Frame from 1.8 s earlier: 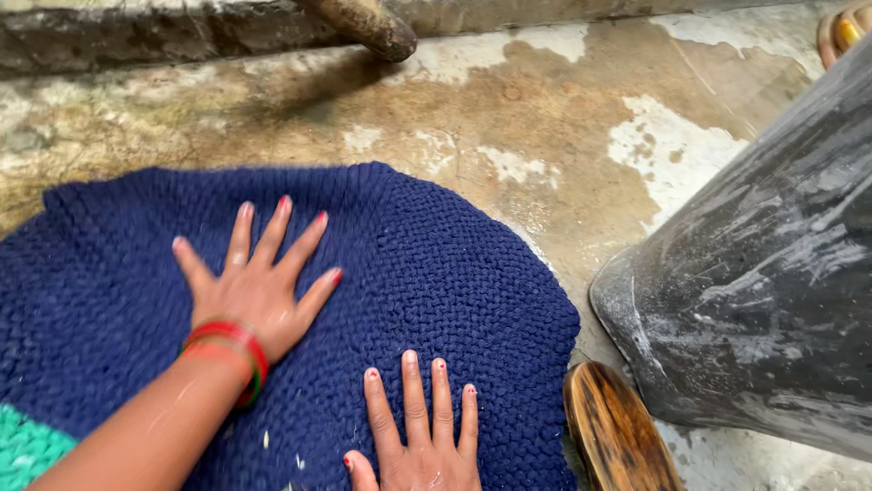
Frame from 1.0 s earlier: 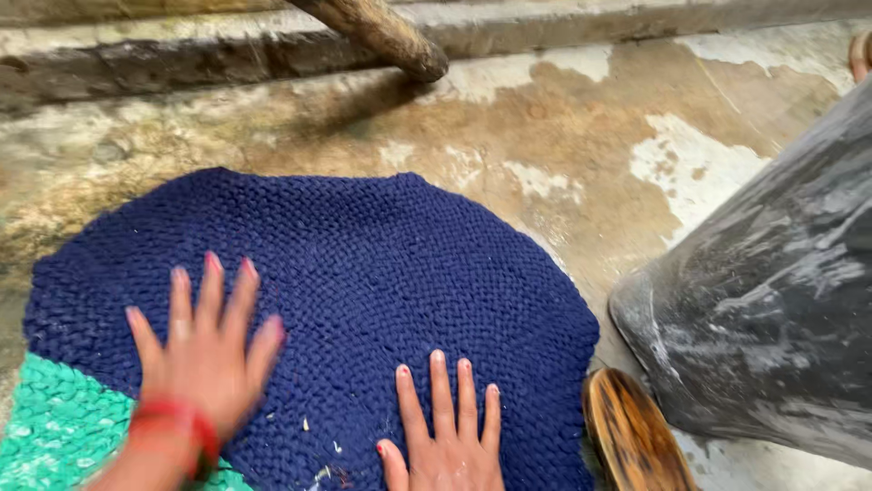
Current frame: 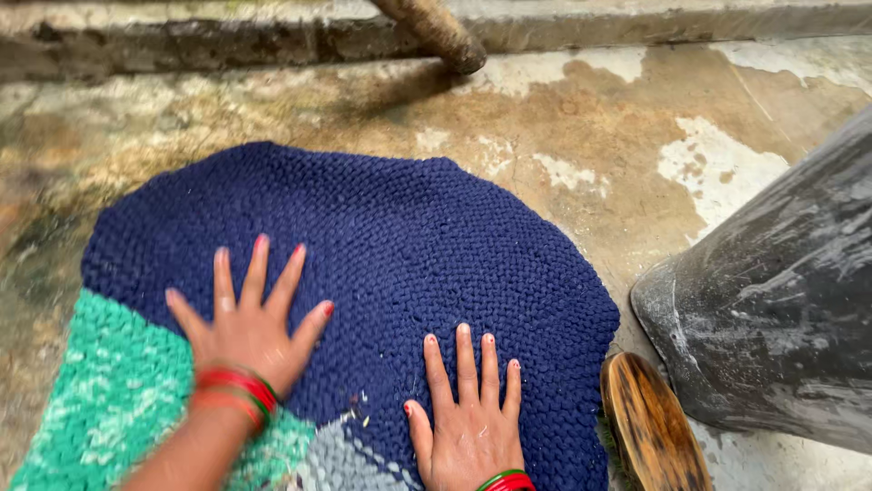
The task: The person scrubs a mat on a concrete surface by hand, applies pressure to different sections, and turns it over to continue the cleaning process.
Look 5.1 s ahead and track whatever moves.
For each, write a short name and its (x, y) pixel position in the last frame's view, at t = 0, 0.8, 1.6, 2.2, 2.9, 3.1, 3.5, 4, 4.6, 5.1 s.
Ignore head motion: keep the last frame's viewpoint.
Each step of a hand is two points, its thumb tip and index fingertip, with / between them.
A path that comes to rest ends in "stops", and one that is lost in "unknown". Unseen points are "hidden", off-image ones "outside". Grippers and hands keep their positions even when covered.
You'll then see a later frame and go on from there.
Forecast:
navy, green and grey woven mat: (334, 361) (341, 361) (347, 367) (356, 368) (324, 351) (345, 348) (328, 342) (339, 343) (352, 369) (354, 389)
left hand: (328, 310)/(304, 244) (349, 347)/(341, 279) (356, 390)/(336, 317) (357, 398)/(343, 324) (335, 379)/(332, 321) (330, 382)/(327, 323) (333, 389)/(314, 330) (363, 388)/(313, 324) (384, 412)/(348, 325) (354, 419)/(323, 394)
right hand: (412, 405)/(437, 339) (414, 402)/(440, 337) (477, 280)/(517, 237) (436, 312)/(474, 261) (346, 373)/(351, 310) (418, 329)/(423, 269) (293, 355)/(313, 289) (368, 306)/(406, 236) (461, 486)/(460, 333) (472, 445)/(467, 403)

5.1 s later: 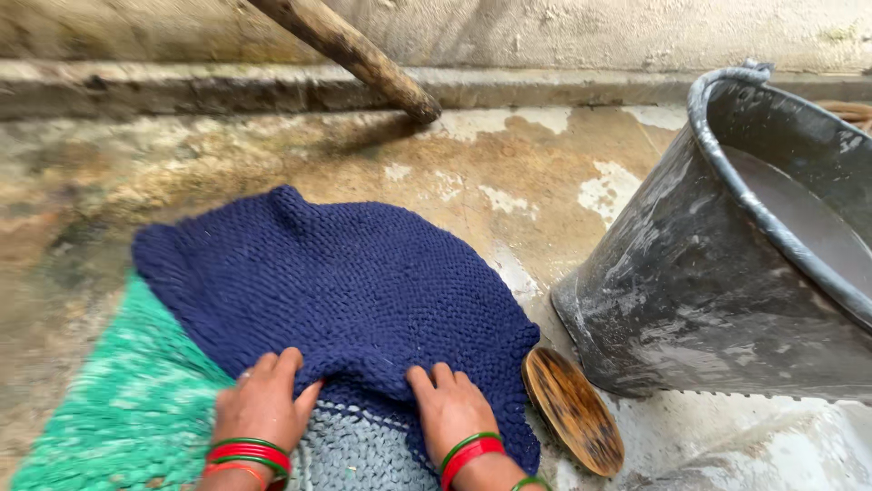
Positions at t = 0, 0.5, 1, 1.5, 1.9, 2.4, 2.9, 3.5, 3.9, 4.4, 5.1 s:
navy, green and grey woven mat: (320, 361) (343, 338) (342, 408) (334, 378) (343, 371) (344, 429) (346, 386) (350, 408) (343, 426) (377, 373) (356, 429)
left hand: (320, 387)/(295, 367) (308, 287)/(300, 273) (339, 235)/(294, 209) (360, 374)/(350, 352) (344, 310)/(343, 326) (356, 345)/(349, 325) (349, 328)/(341, 337) (371, 300)/(352, 282) (374, 441)/(361, 426) (390, 359)/(381, 359) (375, 390)/(364, 343)
right hand: (418, 411)/(415, 377) (429, 317)/(426, 271) (424, 250)/(436, 212) (363, 383)/(377, 354) (355, 312)/(372, 310) (371, 341)/(365, 319) (371, 324)/(375, 327) (371, 310)/(370, 287) (365, 468)/(379, 420) (404, 342)/(403, 342) (385, 390)/(379, 351)

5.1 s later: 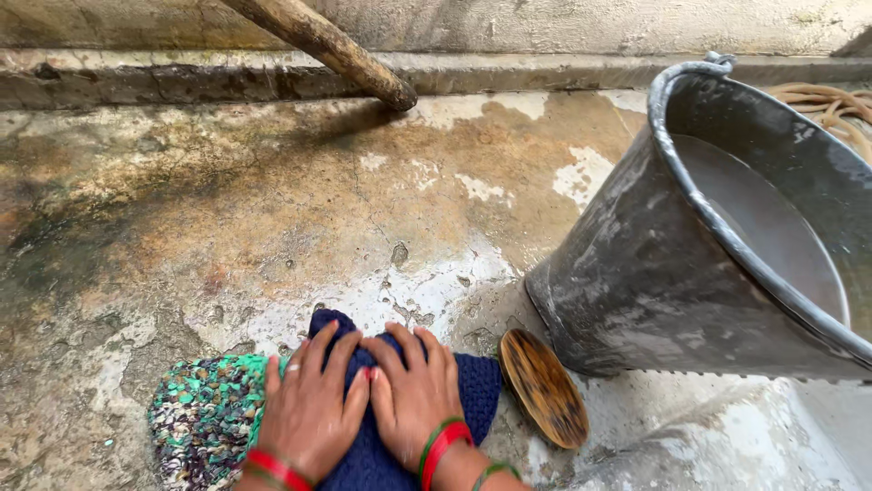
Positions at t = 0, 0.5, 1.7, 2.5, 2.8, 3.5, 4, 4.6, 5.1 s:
navy, green and grey woven mat: (347, 416) (352, 388) (336, 394) (362, 355) (350, 388) (368, 364) (375, 374) (346, 380) (366, 358)
left hand: (366, 375)/(353, 328) (358, 366)/(355, 326) (376, 409)/(356, 368) (356, 269)/(336, 226) (378, 350)/(359, 311) (373, 316)/(362, 314) (379, 258)/(380, 204) (393, 392)/(381, 341) (392, 336)/(383, 315)
right hand: (376, 375)/(369, 336) (375, 348)/(374, 334) (378, 402)/(378, 358) (377, 267)/(382, 241) (391, 347)/(385, 309) (389, 305)/(392, 307) (399, 284)/(399, 258) (404, 379)/(399, 338) (407, 318)/(412, 320)

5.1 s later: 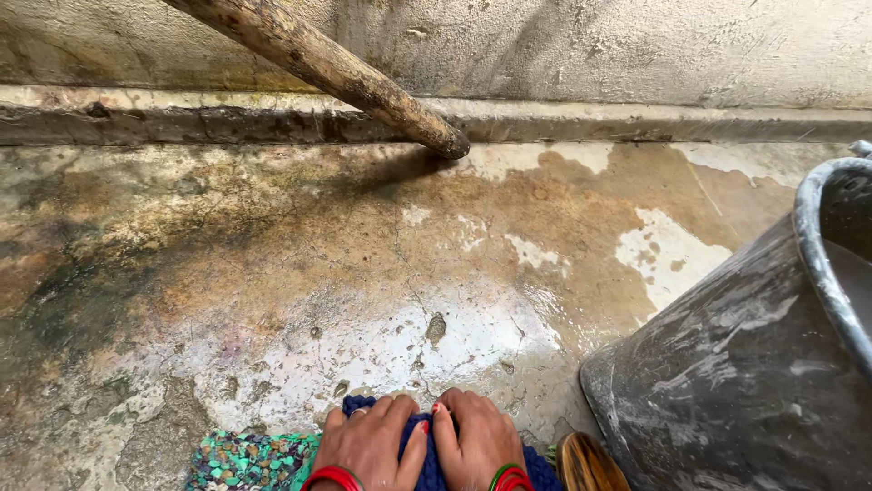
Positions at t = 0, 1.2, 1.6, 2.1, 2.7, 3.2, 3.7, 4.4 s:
navy, green and grey woven mat: (388, 457) outside outside (375, 485) (385, 465) (386, 449) (380, 451) (380, 457)
left hand: (419, 434)/(410, 401) (390, 451)/(351, 409) outside/(339, 456) outside/(466, 410) outside/(481, 421) outside/(482, 412) outside/(477, 404) (493, 490)/(467, 405)
right hand: (438, 410)/(443, 408) (419, 431)/(422, 388) outside/(439, 419) (744, 220)/(843, 115) outside/(870, 236) (808, 245)/(792, 267) (821, 205)/(779, 210) (802, 241)/(742, 232)

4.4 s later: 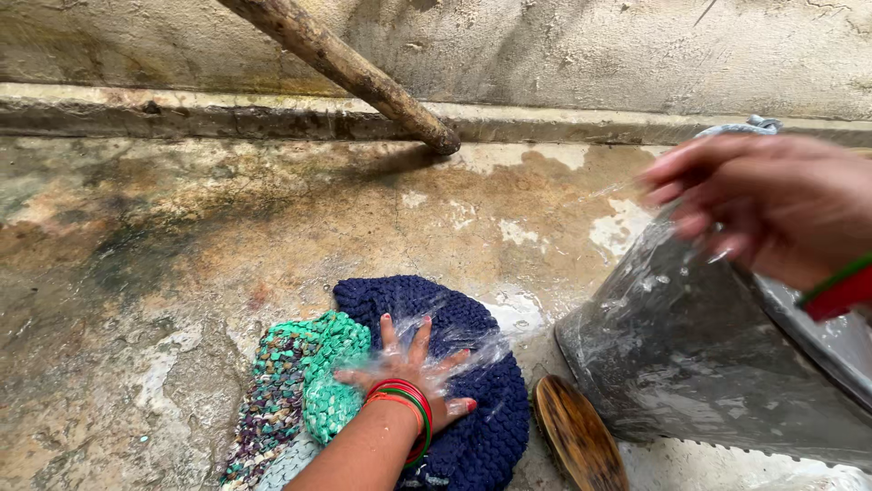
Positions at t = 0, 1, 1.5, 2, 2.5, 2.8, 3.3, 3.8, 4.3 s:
navy, green and grey woven mat: (384, 389) (392, 388) (379, 429) (387, 436) (399, 395) (393, 414) (386, 458) (396, 418) (392, 411)
left hand: (478, 414)/(459, 353) (414, 290)/(409, 266) (396, 370)/(378, 357) (391, 402)/(376, 386) (400, 311)/(385, 321) (403, 336)/(394, 308) (381, 487)/(363, 435) (398, 367)/(389, 361) (402, 333)/(389, 299)
right hand: (705, 191)/(667, 190) (446, 266)/(445, 259) (408, 366)/(415, 355) (408, 400)/(416, 394) (417, 312)/(428, 317) (414, 342)/(416, 320) outside/(392, 450) (404, 372)/(413, 359) (404, 341)/(410, 308)

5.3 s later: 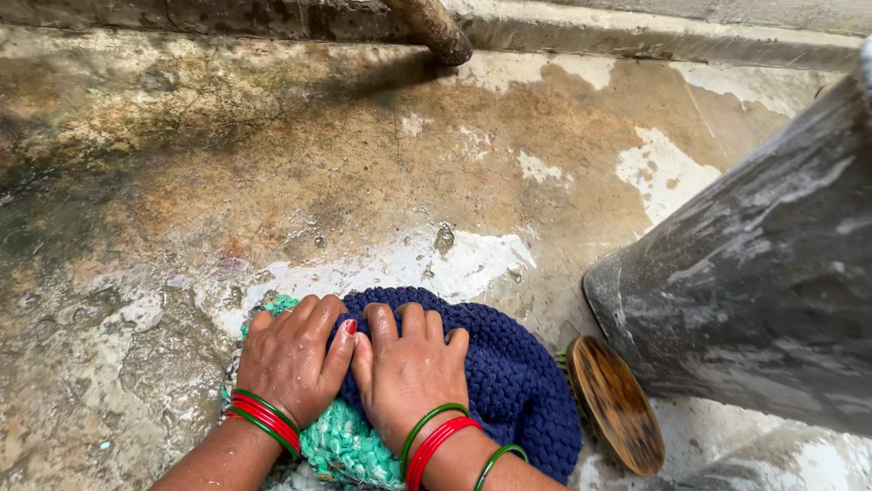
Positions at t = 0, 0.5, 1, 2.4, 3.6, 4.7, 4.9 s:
navy, green and grey woven mat: (395, 396) (389, 401) (410, 413) (382, 376) (388, 413) (407, 369) (411, 362)
left hand: (349, 332)/(335, 318) (350, 301)/(333, 309) (440, 274)/(446, 229) (451, 294)/(415, 307) (201, 347)/(138, 341) (328, 353)/(317, 343) (321, 317)/(312, 327)
right hand: (357, 346)/(374, 317) (357, 310)/(378, 302) (492, 283)/(508, 257) (436, 305)/(439, 293) (198, 368)/(214, 316) (346, 358)/(355, 355) (340, 313)/(347, 317)

